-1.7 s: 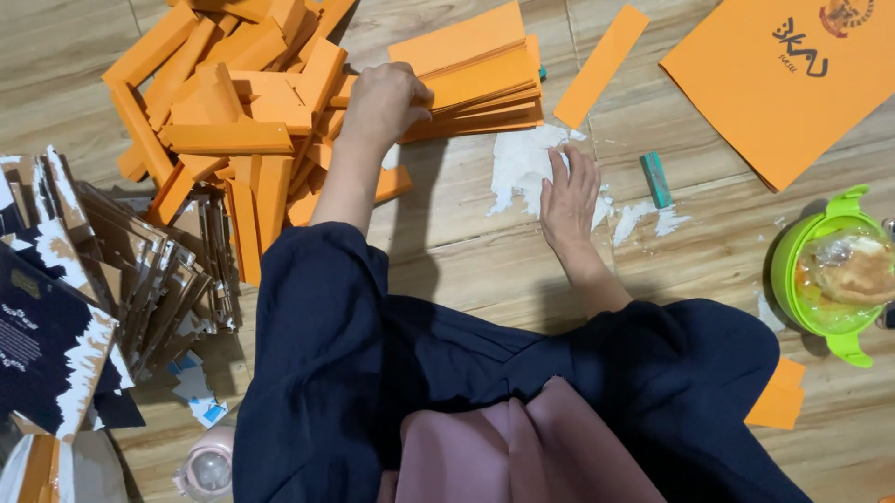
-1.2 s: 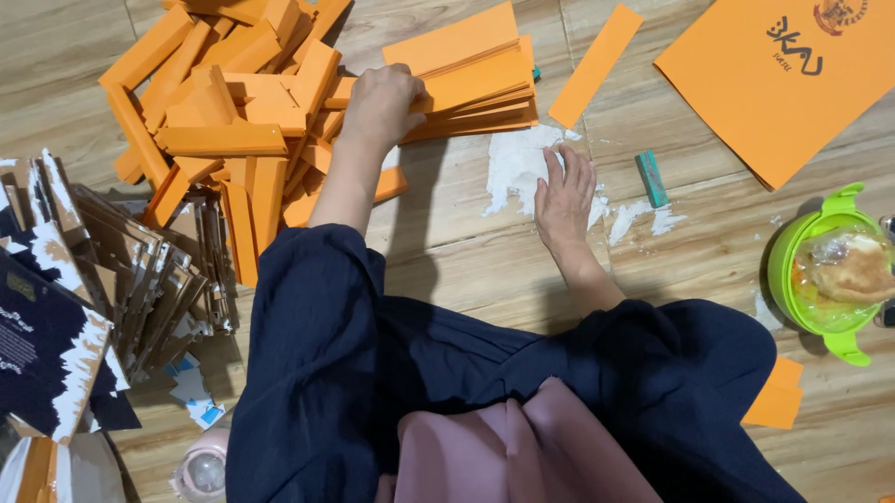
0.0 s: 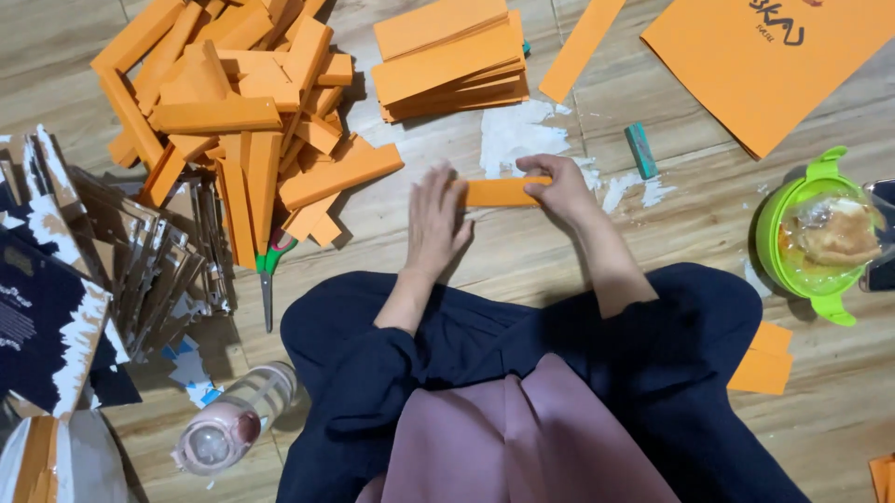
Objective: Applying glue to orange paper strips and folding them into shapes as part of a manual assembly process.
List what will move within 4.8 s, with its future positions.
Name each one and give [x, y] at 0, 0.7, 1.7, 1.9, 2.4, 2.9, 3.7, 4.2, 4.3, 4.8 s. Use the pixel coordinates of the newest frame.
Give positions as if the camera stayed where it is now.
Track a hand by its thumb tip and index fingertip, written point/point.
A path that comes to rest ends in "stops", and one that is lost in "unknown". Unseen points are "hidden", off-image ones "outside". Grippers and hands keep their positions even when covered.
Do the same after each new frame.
orange paper strip: [496, 193] [479, 193] [488, 194] [487, 175] [487, 180] [486, 185] [489, 180] [488, 195] stops
orange paper strip: [447, 60] [466, 67] [480, 168] [477, 186] hidden hidden hidden hidden hidden hidden
left hand: [465, 216]/[456, 191] [416, 109]/[421, 95] [443, 154]/[437, 170] [452, 190]/[446, 200] [460, 201]/[438, 167] [452, 197]/[433, 163] [451, 198]/[454, 186] [455, 208]/[454, 206] [453, 206]/[450, 207] [455, 216]/[453, 220]
right hand: [520, 192]/[514, 169] [513, 203]/[507, 188] [510, 188]/[511, 181] [530, 159]/[515, 170] [520, 193]/[512, 174] [520, 184]/[518, 162] [480, 208]/[479, 184] [485, 194]/[488, 189] [483, 195]/[487, 190] [485, 207]/[493, 212]

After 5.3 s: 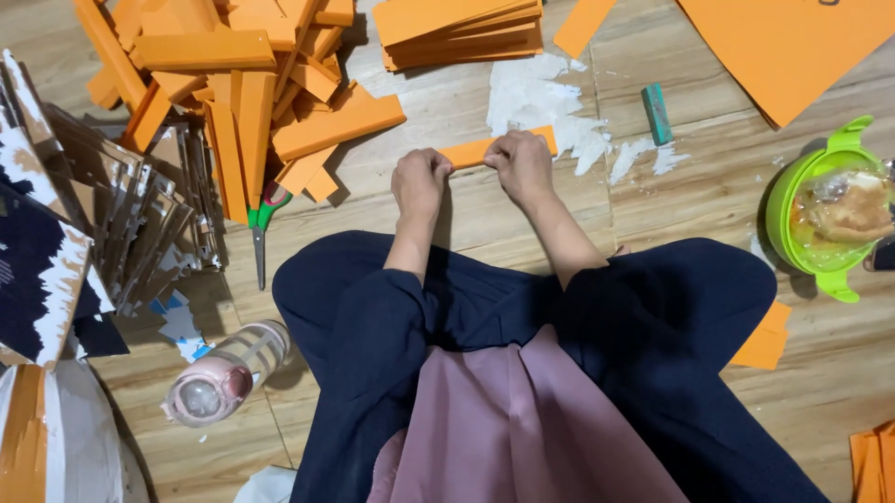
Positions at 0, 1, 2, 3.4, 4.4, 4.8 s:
left hand: [450, 168]/[448, 170] [520, 217]/[512, 155] [532, 202]/[517, 141] [445, 167]/[439, 169] [520, 208]/[512, 152] [523, 207]/[513, 149]
right hand: [482, 161]/[490, 161] [510, 161]/[513, 157] [545, 145]/[550, 140] [471, 154]/[480, 153] [518, 152]/[519, 150] [537, 144]/[540, 142]

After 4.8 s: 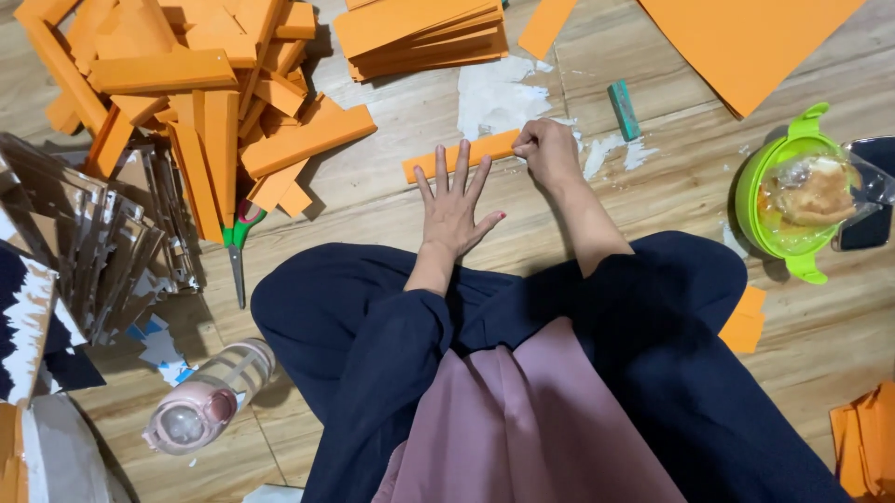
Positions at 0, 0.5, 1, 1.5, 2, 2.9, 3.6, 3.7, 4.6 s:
small teal block: [624, 110] [624, 110] [624, 110] [624, 110] [618, 110] [465, 135] [469, 157] [473, 174] [484, 208]
left hand: [504, 214]/[490, 158] [484, 193]/[487, 161] [465, 172]/[465, 170] [468, 178]/[462, 138] [476, 203]/[461, 134] [471, 206]/[446, 128] [472, 211]/[446, 132] [470, 211]/[447, 131] [464, 211]/[445, 127]
right hand: [514, 151]/[517, 150] [516, 156]/[526, 156] [500, 177]/[509, 178] [470, 210]/[480, 216] [607, 118]/[620, 107] [466, 136]/[466, 129] [471, 160]/[468, 155] [475, 180]/[474, 176] [486, 209]/[488, 206]

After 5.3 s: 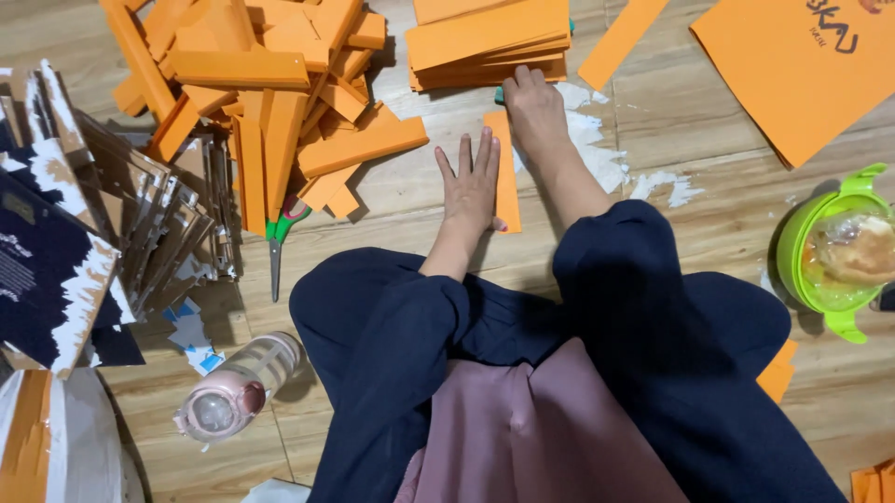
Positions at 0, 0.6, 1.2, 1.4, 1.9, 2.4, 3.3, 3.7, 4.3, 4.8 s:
orange paper strip: [503, 172] [498, 169] [497, 170] [494, 172] [500, 169] [504, 174] [470, 196] [349, 57] [304, 41] [304, 41]
small teal block: [505, 95] [524, 222] [522, 248] [517, 227] [510, 150] [526, 102] [604, 185] [602, 193] stops
left hand: [500, 225]/[492, 138] [498, 226]/[492, 143] [496, 234]/[490, 162] [497, 232]/[490, 162] [499, 224]/[489, 152] [497, 218]/[494, 154] [474, 202]/[479, 192] [374, 100]/[412, 68] [431, 64]/[434, 24] [427, 62]/[436, 29]
right hand: [513, 99]/[512, 92] [532, 228]/[528, 223] [533, 258]/[533, 254] [527, 240]/[529, 238] [513, 157]/[512, 153] [535, 114]/[533, 100] [560, 229]/[564, 206] [537, 218]/[534, 182] [478, 212]/[490, 161] [479, 208]/[490, 157]

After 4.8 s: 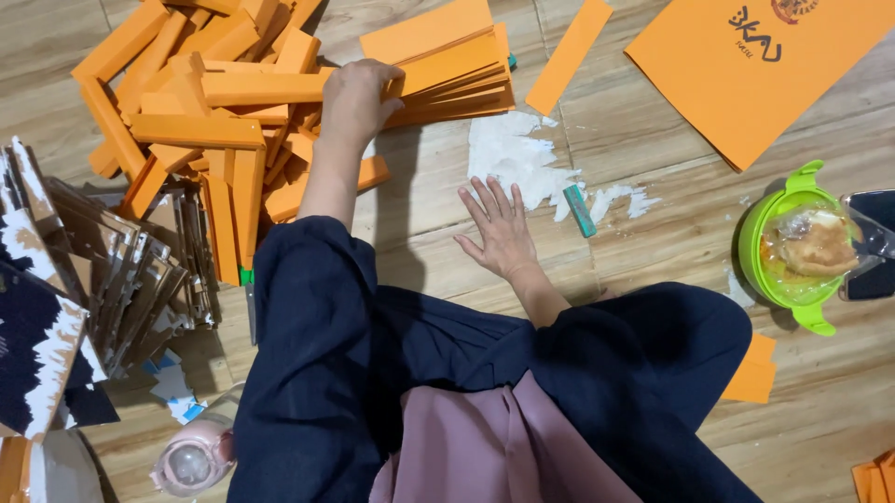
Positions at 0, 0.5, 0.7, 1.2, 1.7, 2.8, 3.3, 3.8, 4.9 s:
orange paper strip: [446, 66] [442, 69] [442, 68] [460, 109] [477, 233] [478, 233] [487, 262] [483, 243] [483, 207]
left hand: [392, 105]/[397, 76] [392, 100]/[394, 70] [393, 100]/[394, 69] [402, 128]/[411, 110] [443, 256]/[422, 211] [442, 243]/[436, 234] [447, 259]/[444, 253] [444, 254]/[443, 256] [436, 229]/[434, 230]
right hand: [457, 236]/[463, 187] [457, 237]/[463, 190] [456, 238]/[462, 190] [472, 220]/[465, 193] [506, 229]/[506, 216] [506, 229]/[518, 221] [477, 272]/[475, 265] [478, 247]/[488, 247] [471, 216]/[478, 214]

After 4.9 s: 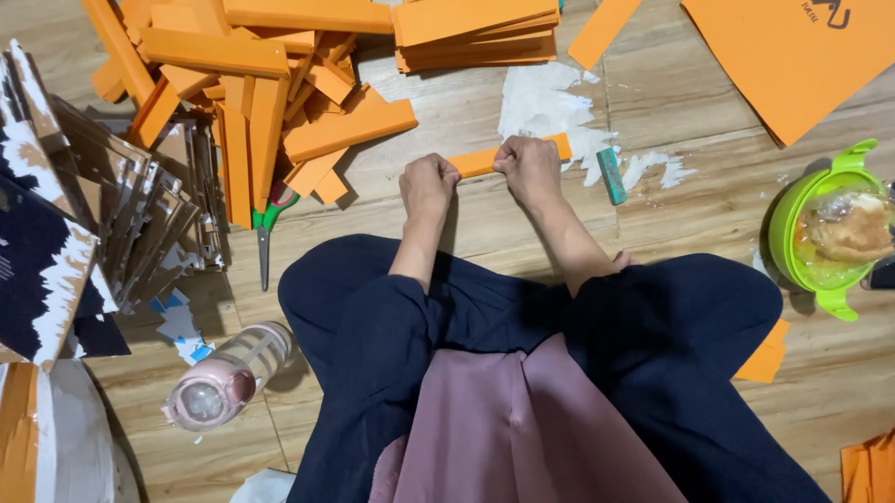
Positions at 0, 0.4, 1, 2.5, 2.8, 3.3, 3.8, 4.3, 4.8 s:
orange paper strip: [508, 158] [505, 158] [506, 155] [500, 160] [501, 171] [466, 173] stops
small teal block: [611, 176] [611, 176] [611, 176] [611, 176] [611, 176] [611, 176] [611, 176] [531, 182] [483, 192]
left hand: [456, 178]/[454, 179] [482, 195]/[472, 144] [524, 222]/[519, 163] [459, 193]/[453, 168] [442, 182]/[442, 176] [492, 193]/[486, 152] [493, 193]/[474, 137] [471, 225]/[476, 138] [469, 221]/[465, 130]
right hand: [494, 167]/[502, 165] [503, 164]/[508, 162] [552, 156]/[554, 152] [506, 207]/[544, 156] [517, 191]/[535, 168] [490, 212]/[498, 201] [510, 196]/[517, 195] [529, 195]/[532, 180] [483, 192]/[481, 185]

